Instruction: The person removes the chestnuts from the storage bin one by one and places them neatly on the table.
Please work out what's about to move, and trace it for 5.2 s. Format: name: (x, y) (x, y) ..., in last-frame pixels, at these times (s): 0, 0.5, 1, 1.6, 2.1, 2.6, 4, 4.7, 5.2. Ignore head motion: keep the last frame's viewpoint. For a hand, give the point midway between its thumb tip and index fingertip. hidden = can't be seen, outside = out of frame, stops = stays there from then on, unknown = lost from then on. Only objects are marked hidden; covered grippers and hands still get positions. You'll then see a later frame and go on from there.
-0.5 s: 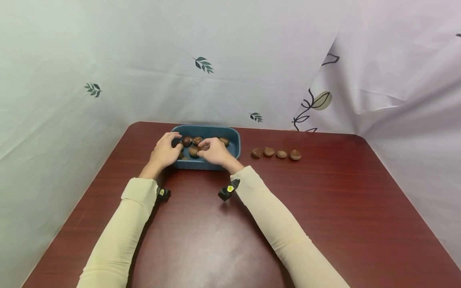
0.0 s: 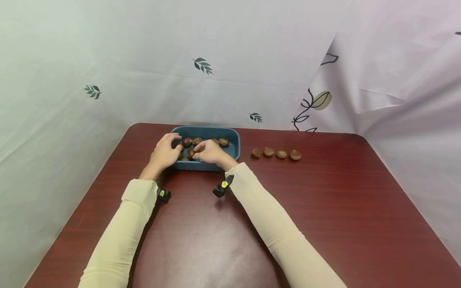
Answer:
brown chestnut: (192, 154) (192, 155) (191, 156) (195, 155) (204, 147) (214, 145) (248, 146) (255, 160) (257, 161)
right hand: (188, 154) (185, 151) (186, 153) (189, 152) (199, 146) (210, 144) (245, 143) (254, 159) (256, 161)

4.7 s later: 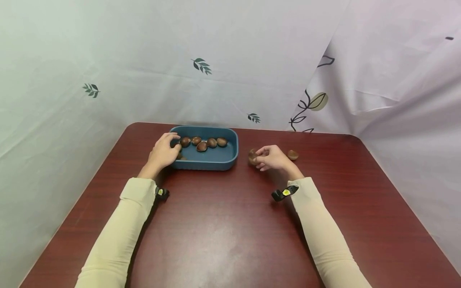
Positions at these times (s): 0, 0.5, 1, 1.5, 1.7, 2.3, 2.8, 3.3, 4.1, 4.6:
right hand: (252, 159) (254, 161) (254, 160) (257, 158) (259, 155) (240, 140) (219, 140) (209, 142) (200, 144) (197, 143)

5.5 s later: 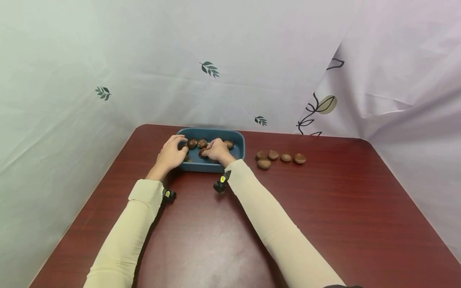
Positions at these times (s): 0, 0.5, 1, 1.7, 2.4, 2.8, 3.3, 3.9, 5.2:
reddish-brown chestnut: (204, 154) (204, 153) (206, 148) (222, 146) (240, 146) (249, 148) (262, 152) (275, 159) (276, 164)
right hand: (201, 152) (200, 151) (202, 147) (219, 144) (238, 143) (247, 145) (263, 149) (274, 156) (277, 163)

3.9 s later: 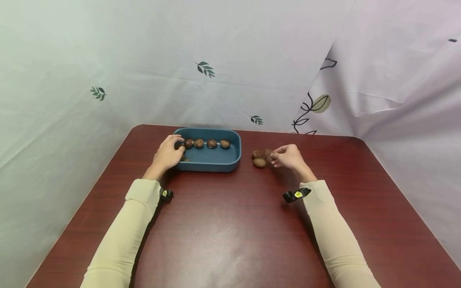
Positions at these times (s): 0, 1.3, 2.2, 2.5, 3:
right hand: (270, 155) (273, 162) (273, 161) (276, 158) (259, 145)

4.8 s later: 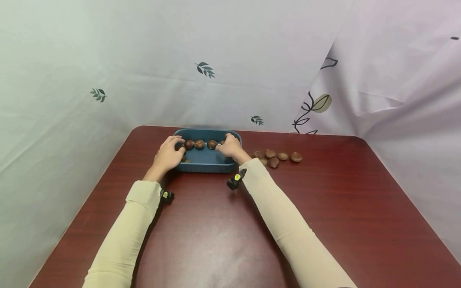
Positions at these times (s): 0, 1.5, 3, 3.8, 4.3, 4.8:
brown chestnut: hidden (218, 149) (238, 147) (266, 153) (282, 158) (285, 163)
right hand: (217, 140) (212, 146) (233, 147) (262, 153) (278, 158) (284, 162)

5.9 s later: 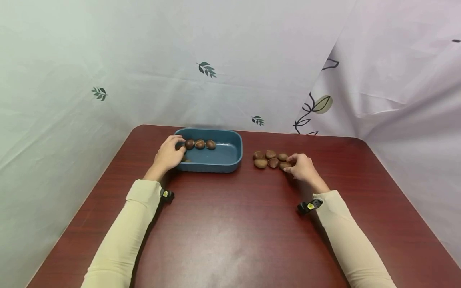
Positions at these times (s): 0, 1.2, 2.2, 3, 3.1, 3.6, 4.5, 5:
right hand: (284, 165) (256, 152) (199, 153) (194, 153) (194, 154) (188, 154) (180, 158) (179, 160)

